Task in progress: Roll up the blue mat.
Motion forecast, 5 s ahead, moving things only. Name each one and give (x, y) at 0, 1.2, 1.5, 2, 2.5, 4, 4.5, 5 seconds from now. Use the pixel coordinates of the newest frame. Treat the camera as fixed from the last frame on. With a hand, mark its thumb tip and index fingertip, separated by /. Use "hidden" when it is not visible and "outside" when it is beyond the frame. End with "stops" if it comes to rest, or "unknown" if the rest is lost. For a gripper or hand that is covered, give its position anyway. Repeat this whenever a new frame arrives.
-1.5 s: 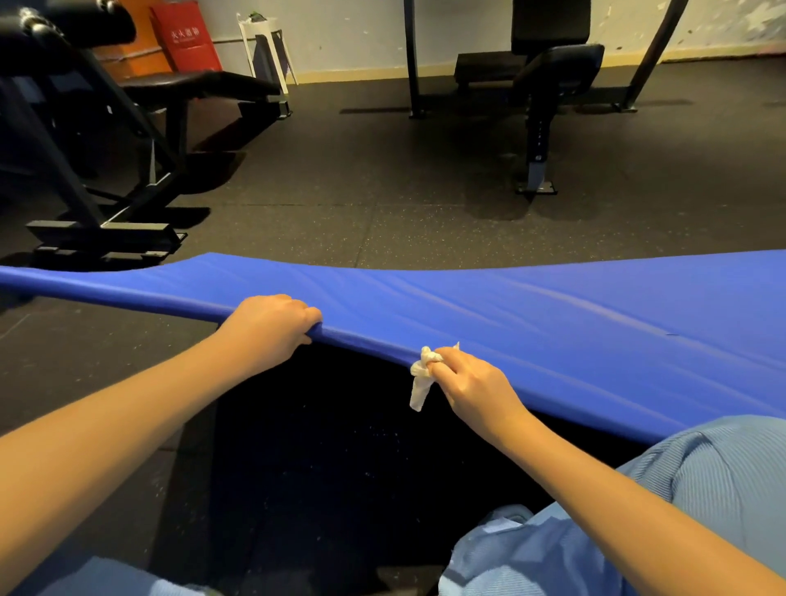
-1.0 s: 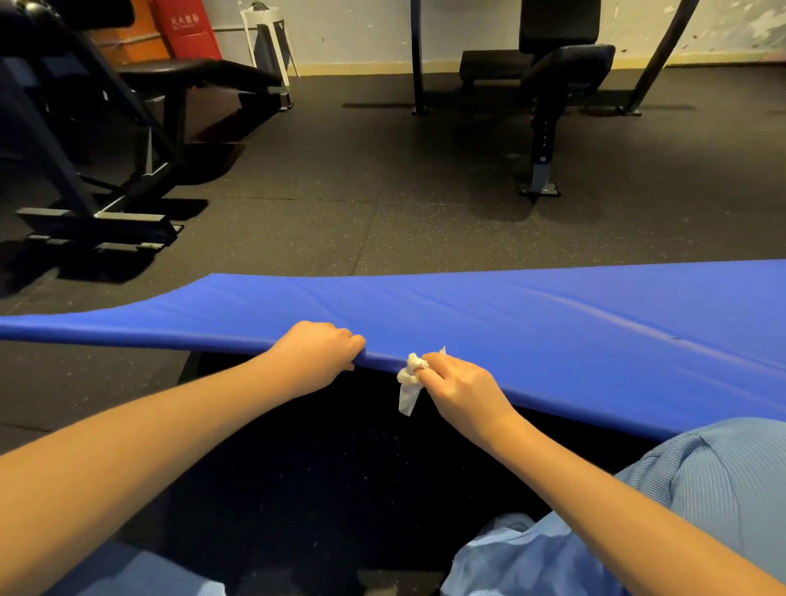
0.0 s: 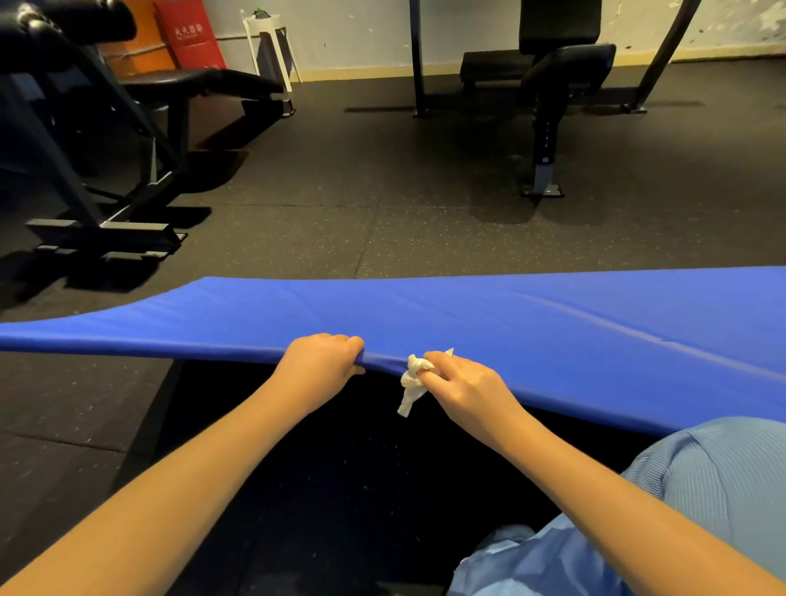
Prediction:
blue exercise mat: (479, 329) (441, 342) (435, 355) (432, 357) (435, 369) (429, 352) (417, 354) (409, 357)
crumpled white wipe: (413, 379) (401, 398) (387, 410) (417, 405) (415, 443) (451, 399) (430, 404) (430, 409)
left hand: (363, 354)/(353, 350) (325, 363)/(306, 357) (302, 367)/(282, 361) (357, 435)/(360, 384) (373, 429)/(364, 415) (354, 372)/(349, 350) (368, 419)/(363, 384) (333, 379)/(328, 355)
right hand: (442, 377)/(430, 375) (423, 395)/(416, 391) (395, 408)/(392, 389) (434, 401)/(420, 391) (425, 416)/(424, 416) (454, 372)/(458, 378) (437, 379)/(432, 380) (442, 382)/(436, 377)

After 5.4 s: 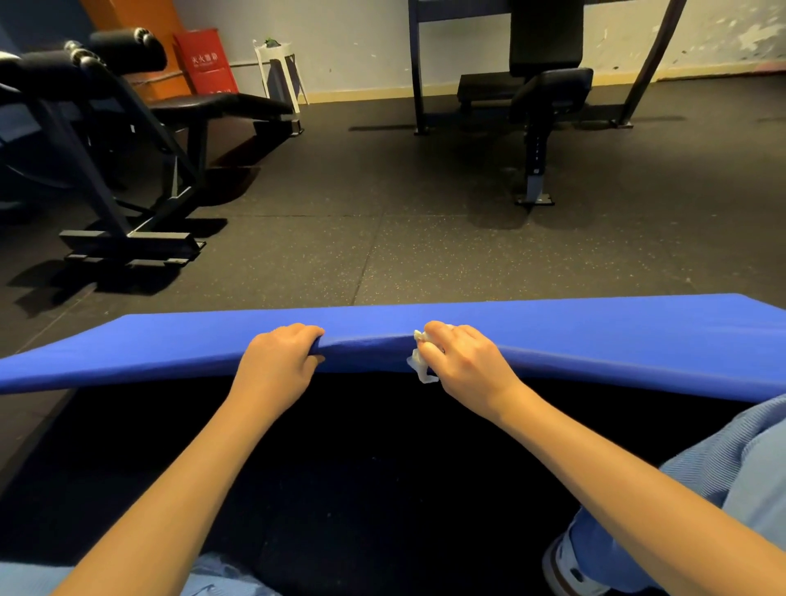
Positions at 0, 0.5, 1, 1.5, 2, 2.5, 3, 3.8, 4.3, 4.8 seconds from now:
blue exercise mat: (403, 323) (404, 325) (408, 322) (405, 328) (392, 336) (391, 338) (393, 331) (391, 320) (393, 325) (378, 323)
crumpled white wipe: (420, 359) (431, 364) (460, 352) (468, 368) (428, 372) (420, 381) (443, 377) (477, 361) (502, 343) (497, 346)
left hand: (320, 352)/(318, 330) (362, 365)/(352, 349) (354, 349)/(353, 320) (362, 357)/(348, 346) (347, 377)/(350, 347) (358, 366)/(362, 348) (366, 348)/(370, 328) (401, 373)/(399, 350) (385, 334)/(380, 321) (420, 358)/(413, 320)
right hand: (418, 339)/(432, 350) (440, 344)/(445, 349) (461, 337)/(474, 351) (483, 344)/(480, 355) (446, 356)/(439, 365) (411, 383)/(424, 356) (456, 353)/(454, 359) (493, 345)/(486, 340) (521, 320)/(512, 315) (518, 330)/(513, 334)

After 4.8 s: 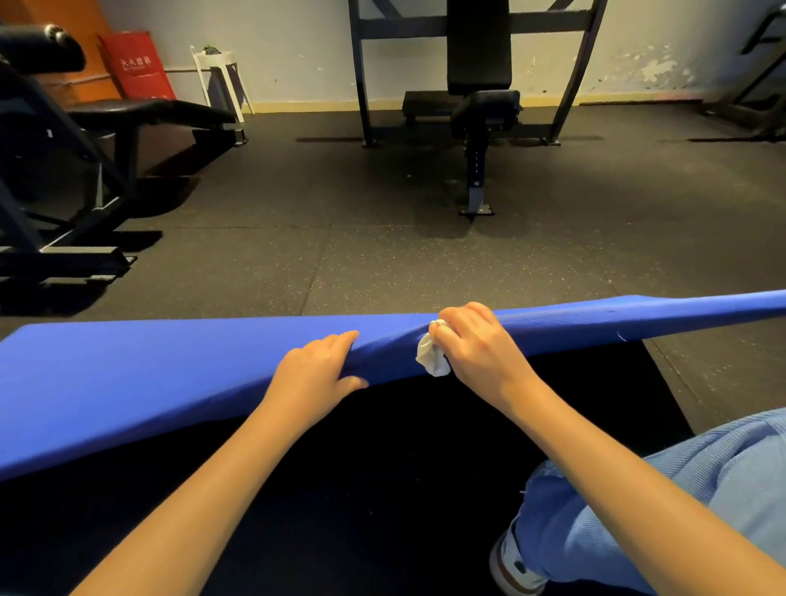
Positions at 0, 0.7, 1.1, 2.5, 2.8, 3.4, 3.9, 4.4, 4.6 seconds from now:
blue exercise mat: (313, 334) (294, 340) (270, 369) (249, 356) (249, 355) (259, 346) (271, 356) (278, 361) (283, 361)
crumpled white wipe: (431, 351) (451, 349) (392, 379) (456, 364) (486, 362) (468, 362) (478, 360) (486, 367) (514, 364)
left hand: (358, 368)/(350, 330) (321, 357)/(301, 354) (268, 408)/(243, 405) (324, 377)/(304, 372) (321, 385)/(305, 378) (316, 382)/(298, 374) (404, 367)/(392, 355) (449, 367)/(441, 351) (454, 367)/(448, 357)
right hand: (450, 335)/(445, 338) (464, 328)/(456, 322) (406, 354)/(394, 354) (470, 350)/(468, 349) (499, 346)/(494, 344) (491, 359)/(477, 348) (499, 345)/(488, 342) (498, 346)/(492, 348) (529, 345)/(524, 344)

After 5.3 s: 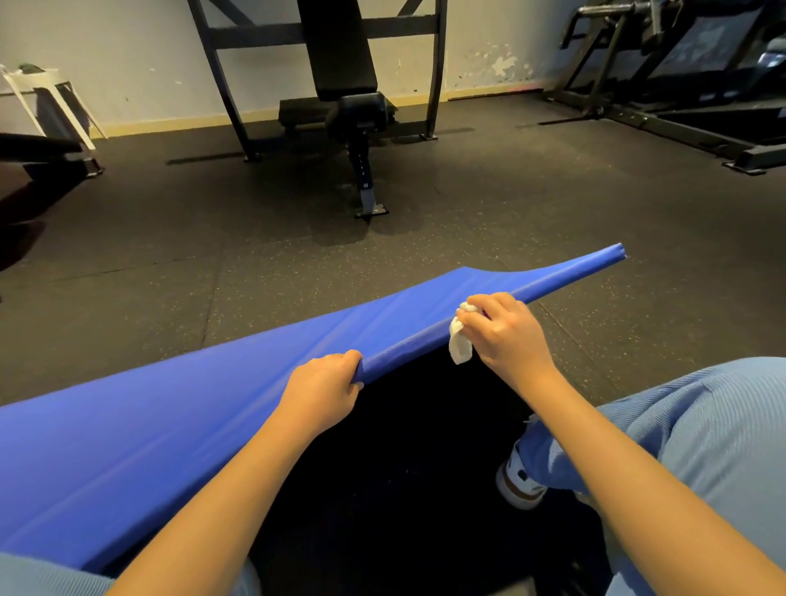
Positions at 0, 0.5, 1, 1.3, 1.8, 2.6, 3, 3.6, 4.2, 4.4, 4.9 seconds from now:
blue exercise mat: (178, 418) (194, 407) (214, 399) (222, 401) (221, 414) (251, 418) (263, 416) (286, 409) (323, 406) (335, 411) (347, 413)
crumpled white wipe: (459, 338) (458, 326) (469, 290) (493, 299) (518, 307) (572, 328) (572, 316) (603, 306) (632, 349) (639, 367) (634, 412)
left hand: (356, 375)/(351, 370) (387, 369)/(385, 356) (418, 309)/(408, 306) (425, 329)/(419, 323) (463, 328)/(454, 323) (486, 361)/(478, 353) (489, 363)/(481, 349) (524, 353)/(515, 344) (559, 377)/(551, 366) (561, 423)/(558, 399) (575, 449)/(561, 410)
right hand: (472, 318)/(466, 315) (473, 313)/(463, 313) (479, 277)/(472, 280) (505, 285)/(495, 285) (526, 291)/(522, 290) (585, 315)/(578, 319) (585, 299)/(575, 307) (609, 293)/(615, 295) (631, 334)/(636, 341) (634, 350)/(633, 353) (628, 403)/(620, 402)

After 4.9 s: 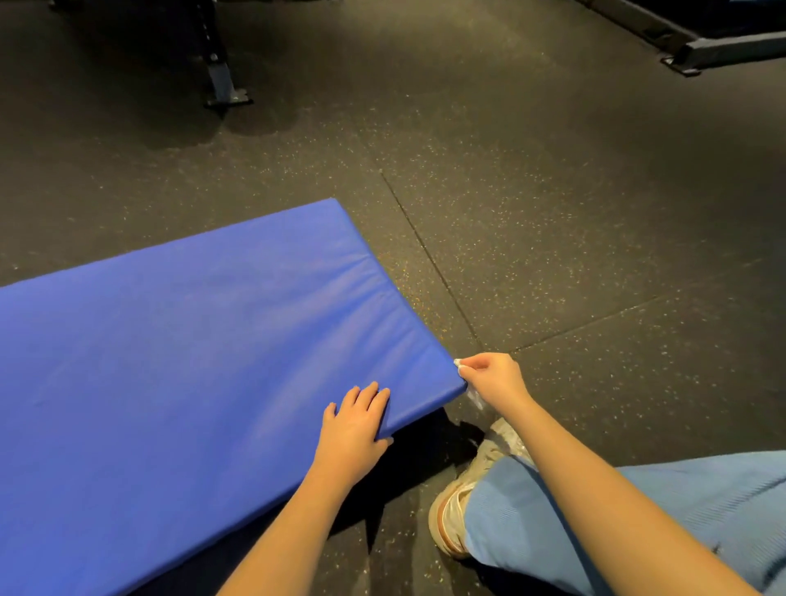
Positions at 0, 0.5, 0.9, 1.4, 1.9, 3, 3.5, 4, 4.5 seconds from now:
blue exercise mat: (172, 375) (246, 335) stops
crumpled white wipe: (468, 381) (440, 382) (445, 381) (434, 362) (414, 329) (381, 276) (374, 262) (367, 249) (347, 219)
left hand: (389, 431)/(385, 382) (391, 428)/(385, 389) (389, 448)/(381, 400) (393, 422)/(384, 378) (385, 385)/(370, 356) (365, 341)/(353, 322) (344, 286)/(330, 272) (338, 263)/(321, 253) (338, 263)/(321, 253)
right hand: (462, 371)/(457, 368) (439, 387)/(440, 385) (446, 383)/(447, 390) (437, 360)/(438, 364) (419, 328)/(417, 331) (384, 275)/(383, 279) (377, 262)/(375, 264) (369, 246)/(369, 252) (349, 216)/(348, 221)

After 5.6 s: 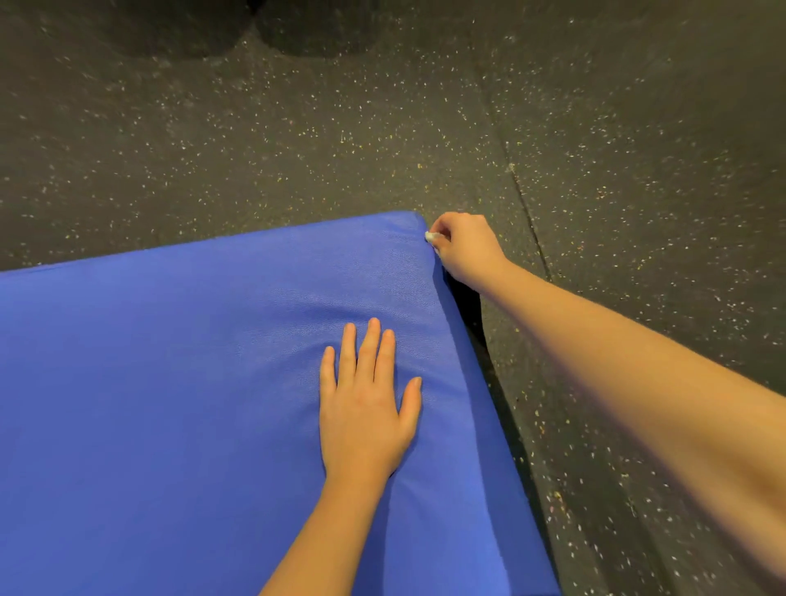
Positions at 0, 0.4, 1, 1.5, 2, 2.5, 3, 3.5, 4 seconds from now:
crumpled white wipe: (430, 237) (441, 271) (459, 314) (465, 321) (485, 382) (500, 432) (534, 542) outside outside
left hand: (410, 377)/(382, 336) (411, 376)/(384, 336) (408, 376)/(381, 336) (408, 374)/(381, 334) (405, 373)/(380, 334) (442, 479)/(405, 426) (444, 471)/(408, 420) outside/(419, 595) outside
right hand: (432, 232)/(434, 239) (445, 269)/(447, 275) (464, 312)/(461, 318) (468, 316)/(462, 313) (496, 373)/(484, 379) (506, 424)/(496, 426) (544, 528)/(534, 533) outside outside

